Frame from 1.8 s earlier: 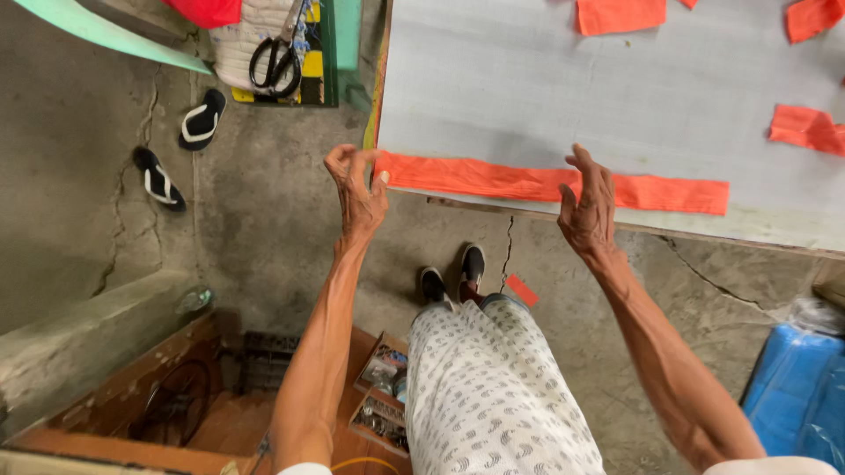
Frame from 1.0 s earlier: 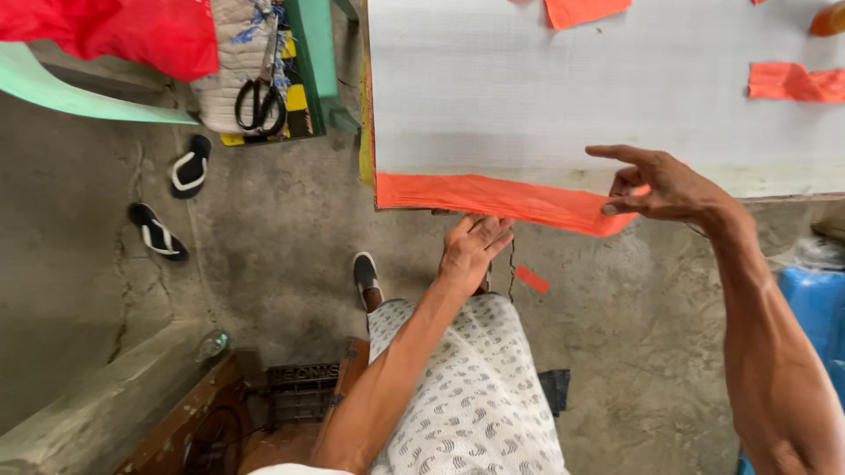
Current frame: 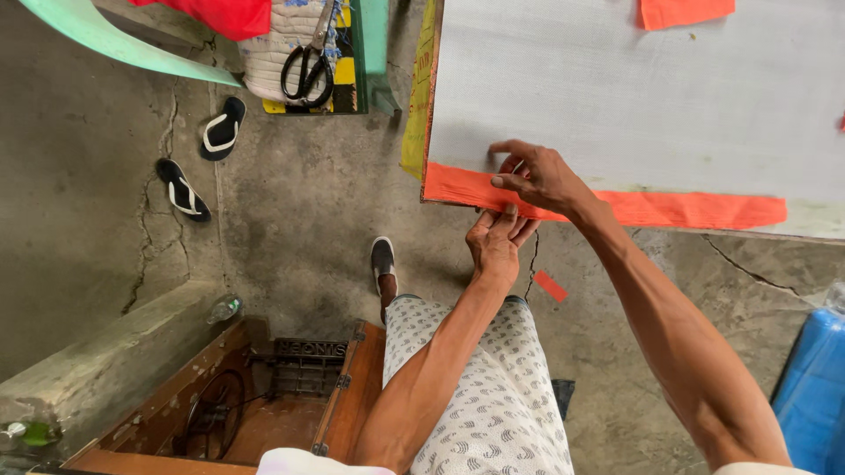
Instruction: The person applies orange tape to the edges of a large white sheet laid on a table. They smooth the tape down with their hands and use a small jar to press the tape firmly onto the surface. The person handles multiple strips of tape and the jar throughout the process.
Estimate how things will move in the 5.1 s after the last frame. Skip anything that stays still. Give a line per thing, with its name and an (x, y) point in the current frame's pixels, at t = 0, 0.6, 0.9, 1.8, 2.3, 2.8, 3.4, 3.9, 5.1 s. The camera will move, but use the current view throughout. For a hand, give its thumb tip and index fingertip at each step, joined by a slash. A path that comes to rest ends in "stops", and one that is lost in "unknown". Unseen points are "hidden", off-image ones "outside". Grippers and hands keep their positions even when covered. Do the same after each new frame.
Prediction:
long orange tape strip: (607, 208) (621, 201) (628, 205) (574, 205) (576, 211) (576, 208) (600, 211) (592, 197) (576, 200)
left hand: (510, 206)/(514, 199) (442, 177)/(437, 170) (443, 169)/(438, 162) (456, 190)/(452, 183) (461, 197)/(456, 191) (440, 199)/(468, 195) (425, 196)/(467, 177) (418, 159)/(408, 126) (421, 165)/(428, 170)
right hand: (494, 182)/(494, 150) (515, 201)/(529, 164) (532, 198)/(549, 167) (555, 217)/(569, 183) (573, 221)/(585, 192) (659, 231)/(660, 182) (722, 236)/(715, 179) (697, 221)/(700, 160) (695, 227)/(704, 185)

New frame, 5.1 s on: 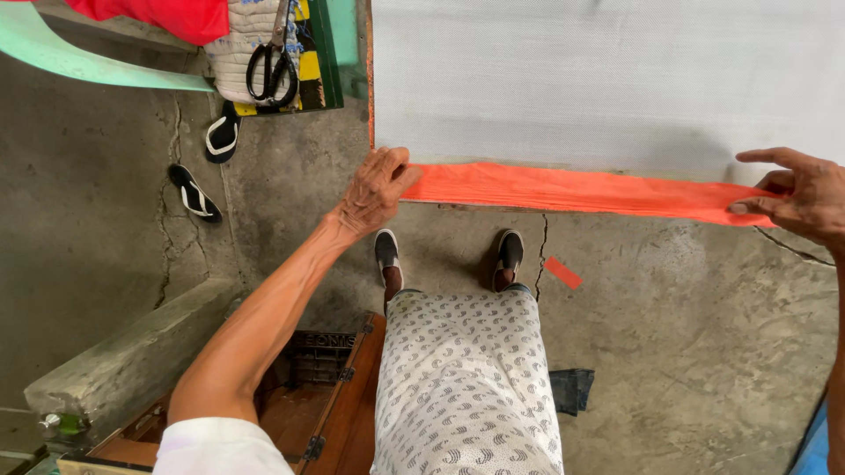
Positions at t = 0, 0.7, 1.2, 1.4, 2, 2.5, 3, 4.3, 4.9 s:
long orange tape strip: (578, 191) (575, 191) (596, 195) (610, 196) (626, 196) (627, 194) (634, 202) (632, 199) (650, 199)
left hand: (402, 171)/(408, 176) (420, 195)/(431, 192) (445, 178)/(462, 173) (449, 189)/(469, 188) (460, 214)/(497, 213) (503, 218)/(517, 210) (508, 219)/(528, 214) (557, 211)/(586, 207) (609, 215)/(653, 210)
right hand: (734, 209)/(745, 158) (748, 197)/(781, 170) (777, 198)/(809, 175) (789, 193)/(830, 163) (802, 184)/(823, 176) (793, 185)/(802, 186) (826, 205)/(822, 195) (778, 199)/(809, 197) (779, 196)/(835, 161)

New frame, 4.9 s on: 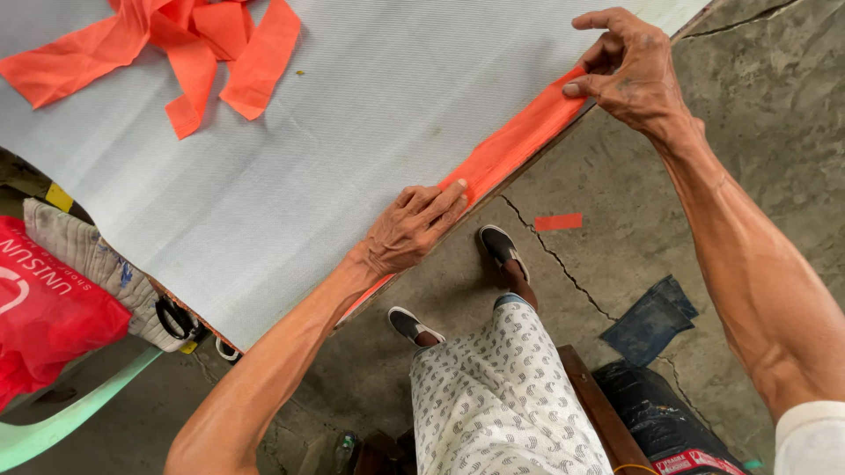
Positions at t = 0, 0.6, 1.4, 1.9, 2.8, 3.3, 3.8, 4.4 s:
long orange tape strip: (462, 182) (463, 189) (463, 177) (461, 175) (455, 167) (429, 193) (439, 185) (444, 179)
left hand: (440, 222)/(462, 195) (439, 221)/(453, 206) (439, 220)/(468, 195) (433, 220)/(465, 193) (426, 214)/(453, 195) (506, 112)/(537, 89) (543, 84)/(580, 54) (549, 91)/(580, 54)
right hand: (567, 86)/(579, 25) (599, 67)/(621, 52) (570, 70)/(585, 20) (562, 78)/(576, 18) (618, 56)/(651, 27) (563, 101)/(606, 92) (601, 80)/(645, 89) (600, 77)/(655, 60)

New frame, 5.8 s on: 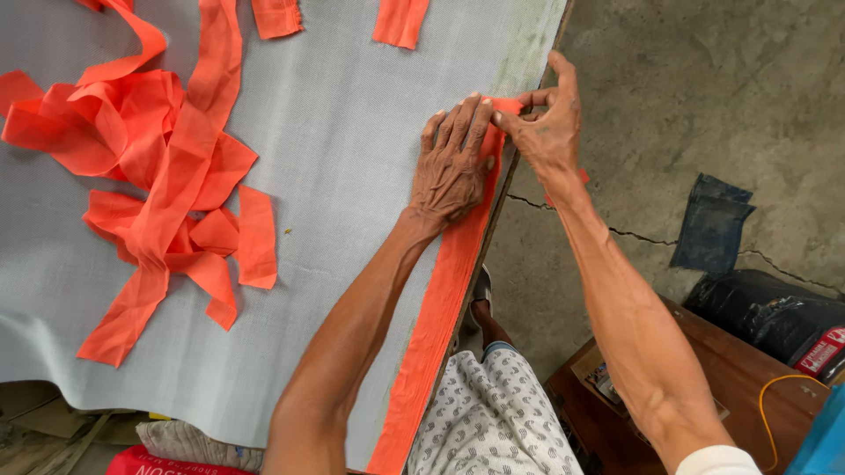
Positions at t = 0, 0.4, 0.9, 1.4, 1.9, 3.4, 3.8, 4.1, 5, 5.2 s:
long orange tape strip: (449, 284) (451, 275) (454, 268) (458, 264) (463, 264) (451, 272) (451, 276) (448, 277) (450, 284) (452, 284)
left hand: (489, 161)/(486, 103) (464, 98)/(489, 68) (442, 102)/(446, 73) (459, 281)/(460, 248) (460, 283)/(459, 240) (485, 171)/(495, 131) (485, 178)/(497, 122) (492, 173)/(497, 121) (497, 179)/(494, 112) (498, 180)/(494, 115)
right hand: (500, 112)/(551, 54) (502, 119)/(529, 54) (537, 127)/(587, 63) (539, 106)/(584, 49) (531, 102)/(563, 42) (534, 57)/(558, 7) (521, 118)/(551, 87) (520, 112)/(564, 71) (523, 119)/(565, 58) (533, 117)/(570, 54)

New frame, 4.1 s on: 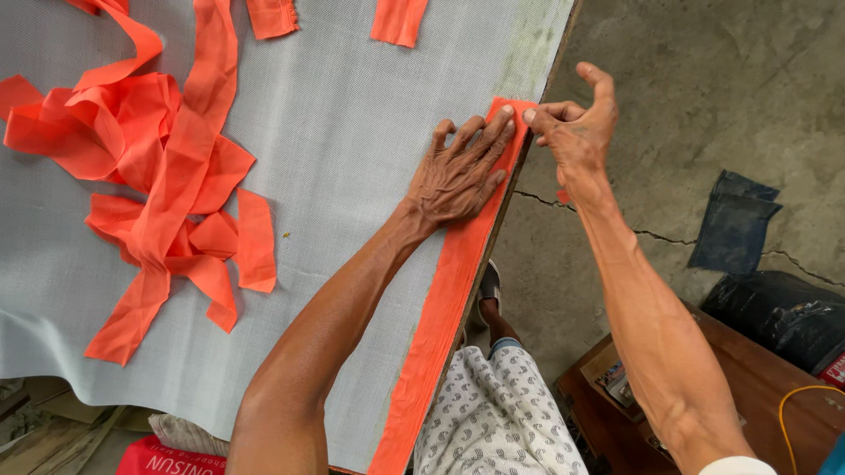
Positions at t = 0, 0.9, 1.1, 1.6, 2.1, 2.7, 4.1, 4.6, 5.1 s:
long orange tape strip: (453, 280) (455, 287) (457, 288) (452, 285) (451, 286) (453, 285) (466, 287) stops
left hand: (500, 173)/(507, 119) (505, 180)/(503, 110) (506, 182)/(503, 113) (508, 180)/(502, 111) (502, 178)/(500, 111) (500, 178)/(510, 107) (456, 241)/(493, 217) (472, 234)/(511, 204) (478, 236)/(496, 197)
right hand: (531, 109)/(579, 67) (534, 117)/(580, 53) (545, 115)/(586, 49) (513, 142)/(581, 72) (513, 183)/(561, 128) (512, 195)/(548, 155) (507, 226)/(535, 198) (528, 179)/(562, 148) (520, 193)/(552, 153)

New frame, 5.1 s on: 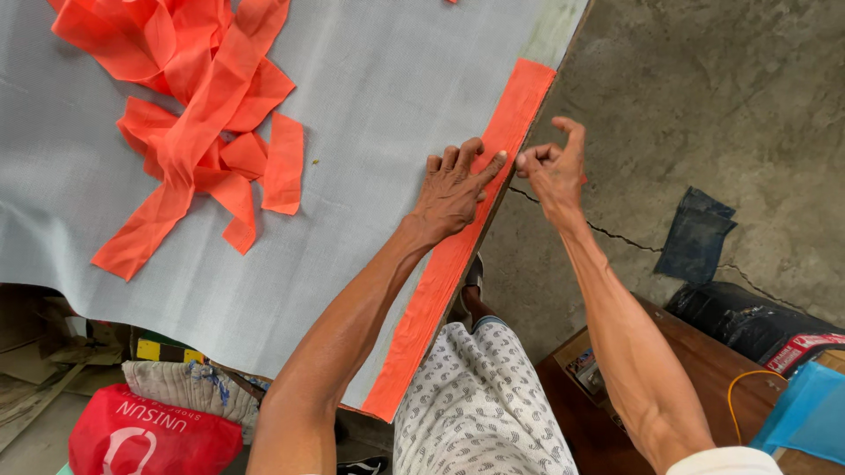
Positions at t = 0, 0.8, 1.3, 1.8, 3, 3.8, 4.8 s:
long orange tape strip: (459, 244) (469, 228) (445, 312) (401, 314) (370, 299) (434, 339) (434, 339)
small yellow jar: hidden hidden outside outside outside outside (405, 241)
left hand: (479, 192)/(502, 154) (460, 243)/(453, 200) (465, 302)/(489, 308) (417, 325)/(435, 316) (356, 367)/(332, 374) (372, 450)/(363, 449) (376, 282)/(336, 316)
right hand: (523, 156)/(556, 123) (517, 184)/(543, 123) (460, 285)/(428, 259) (418, 310)/(376, 277) (378, 298)/(325, 279) (408, 53)/outside (401, 234)/(348, 237)

